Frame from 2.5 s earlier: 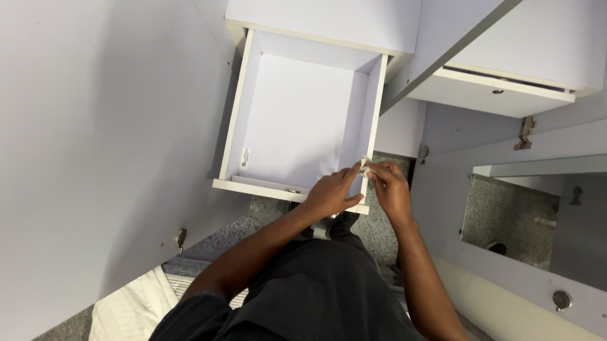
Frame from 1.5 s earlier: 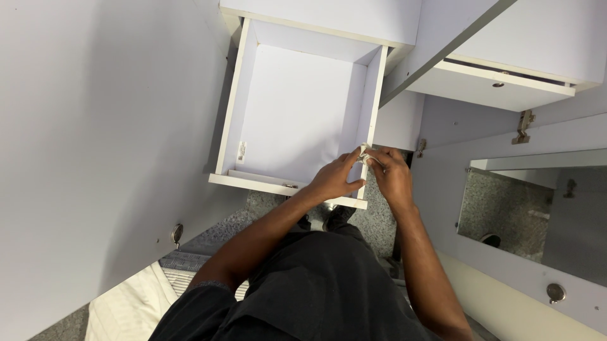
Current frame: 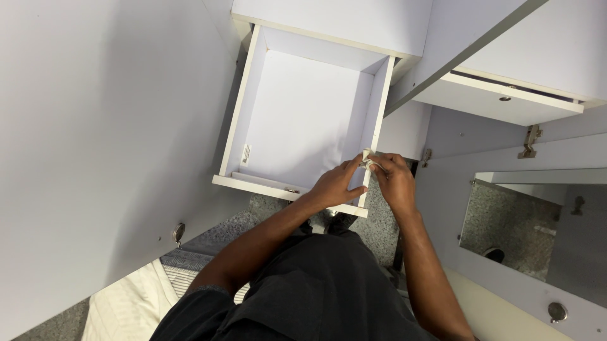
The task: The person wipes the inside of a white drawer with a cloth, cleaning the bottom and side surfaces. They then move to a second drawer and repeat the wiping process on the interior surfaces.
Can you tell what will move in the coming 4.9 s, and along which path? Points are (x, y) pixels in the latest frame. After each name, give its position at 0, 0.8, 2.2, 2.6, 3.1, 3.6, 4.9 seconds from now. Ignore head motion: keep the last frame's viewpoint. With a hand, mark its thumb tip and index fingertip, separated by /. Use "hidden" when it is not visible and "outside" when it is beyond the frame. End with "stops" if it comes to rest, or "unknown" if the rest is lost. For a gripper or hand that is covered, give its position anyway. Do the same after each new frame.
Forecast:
small white cloth: (369, 159) (370, 150) (372, 145) (372, 140) stops
left hand: (366, 190)/(360, 153) (366, 191)/(361, 152) (369, 180)/(367, 152) stops
right hand: (370, 166)/(371, 156) (373, 156)/(372, 147) (374, 152)/(374, 142) (376, 146)/(376, 136) (376, 142)/(376, 133) (377, 140)/(377, 130) (378, 145)/(378, 134)

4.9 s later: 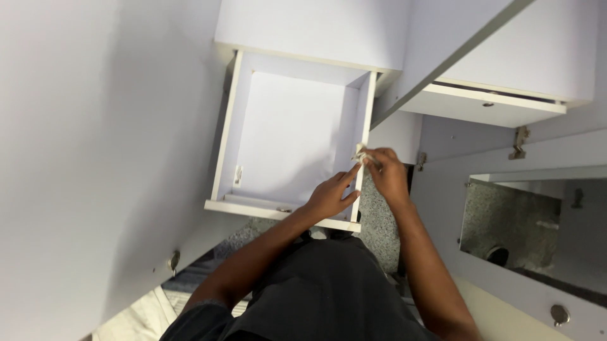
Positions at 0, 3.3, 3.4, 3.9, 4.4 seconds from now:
small white cloth: (361, 154) (374, 210) (375, 211) (380, 211) (390, 219)
bunch of green and wire hangers: hidden (265, 252) (272, 238) (315, 61) outside
left hand: (359, 194)/(359, 163) (260, 275)/(259, 261) (265, 258)/(263, 241) (308, 103)/(304, 34) (318, 27)/outside
right hand: (364, 160)/(364, 150) (373, 213)/(374, 209) (372, 213)/(374, 209) (378, 214)/(379, 210) (390, 220)/(392, 218)

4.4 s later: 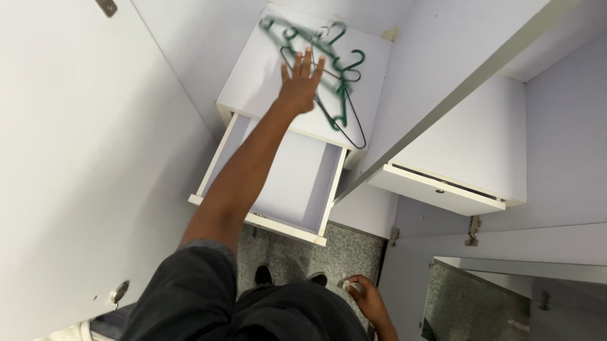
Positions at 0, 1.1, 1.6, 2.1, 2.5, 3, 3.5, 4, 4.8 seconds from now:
small white cloth: (346, 284) (324, 205) (326, 205) (327, 203) (327, 205) (327, 203) (328, 199) (331, 186) (338, 162)
bunch of green and wire hangers: (321, 71) (337, 86) stops
plain white wardrobe door with round lock: (83, 175) (83, 175) (83, 175) (83, 175) (58, 210) (67, 217) stops
left hand: (301, 105)/(319, 59) (312, 244)/(312, 215) (307, 268)/(305, 249) (266, 250)/(266, 224) (168, 245)/(111, 240) (291, 248)/(287, 221) (319, 266)/(322, 236) stops
right hand: (345, 285)/(349, 283) (327, 210)/(326, 202) (328, 209)/(328, 202) (328, 207)/(328, 200) (327, 209)/(328, 203) (328, 206)/(328, 200) (330, 203)/(330, 196) (333, 190)/(332, 183) (340, 166)/(341, 154)

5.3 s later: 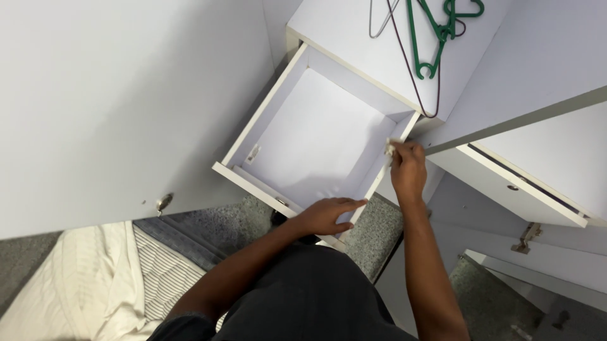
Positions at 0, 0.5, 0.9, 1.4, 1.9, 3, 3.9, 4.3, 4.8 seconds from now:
small white cloth: (391, 151) (376, 170) (364, 197) (339, 235) (324, 233) (318, 241) (318, 239) (317, 238) (312, 237)
left hand: (351, 227)/(368, 198) (352, 227)/(366, 206) (317, 213)/(302, 195) (313, 227)/(282, 212) (327, 241)/(307, 233) (332, 250)/(303, 234) (332, 248)/(299, 231) (332, 245)/(299, 232) (327, 240)/(303, 232)
right hand: (395, 154)/(392, 145) (375, 185)/(371, 173) (378, 205)/(362, 201) (339, 241)/(332, 238) (338, 239)/(316, 234) (327, 247)/(313, 243) (323, 244)/(307, 233) (321, 240)/(306, 233) (317, 239)/(303, 234)

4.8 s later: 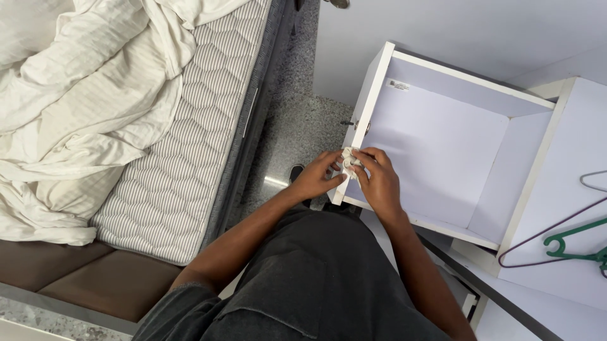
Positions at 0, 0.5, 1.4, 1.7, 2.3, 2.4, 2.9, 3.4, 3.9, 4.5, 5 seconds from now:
small white cloth: (348, 162) (350, 156) (356, 144) (359, 142) (359, 135) (358, 137) (362, 128) (367, 116) (368, 113) (370, 109) (372, 96)
left hand: (345, 179)/(345, 152) (349, 174)/(347, 145) (352, 178)/(353, 115) (352, 179)/(356, 122) (356, 175)/(347, 107) (355, 175)/(347, 108) (355, 175)/(348, 112) (354, 175)/(353, 124) (356, 175)/(356, 129) (360, 153)/(361, 124) (360, 155)/(361, 125)
right hand: (352, 167)/(354, 150) (354, 161)/(356, 145) (358, 150)/(357, 136) (360, 147)/(361, 132) (361, 142)/(362, 126) (361, 144)/(362, 129) (366, 134)/(365, 120) (369, 122)/(369, 109) (370, 117)/(370, 105) (371, 113)/(373, 101) (374, 100)/(375, 87)

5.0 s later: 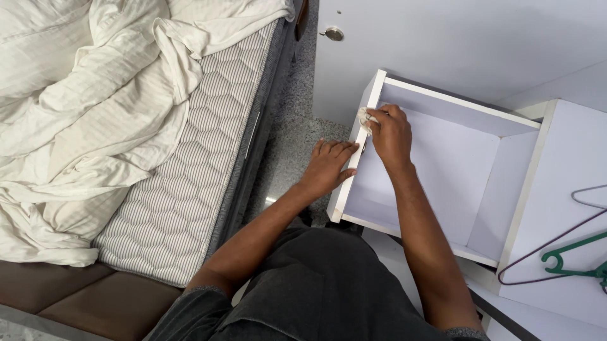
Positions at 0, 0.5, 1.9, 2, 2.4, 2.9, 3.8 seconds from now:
small white cloth: (366, 118) (366, 113) (378, 77) (380, 79) (380, 95) (385, 104) (397, 87)
left hand: (356, 174)/(357, 146) (354, 175)/(356, 147) (348, 167)/(355, 148) (348, 168)/(355, 147) (349, 168)/(357, 147) (350, 169)/(357, 148) (365, 145)/(368, 136)
right hand: (368, 122)/(369, 110) (368, 116)/(368, 106) (380, 83)/(383, 73) (383, 85)/(387, 76) (381, 94)/(386, 82) (381, 104)/(387, 94) (401, 98)/(399, 81)

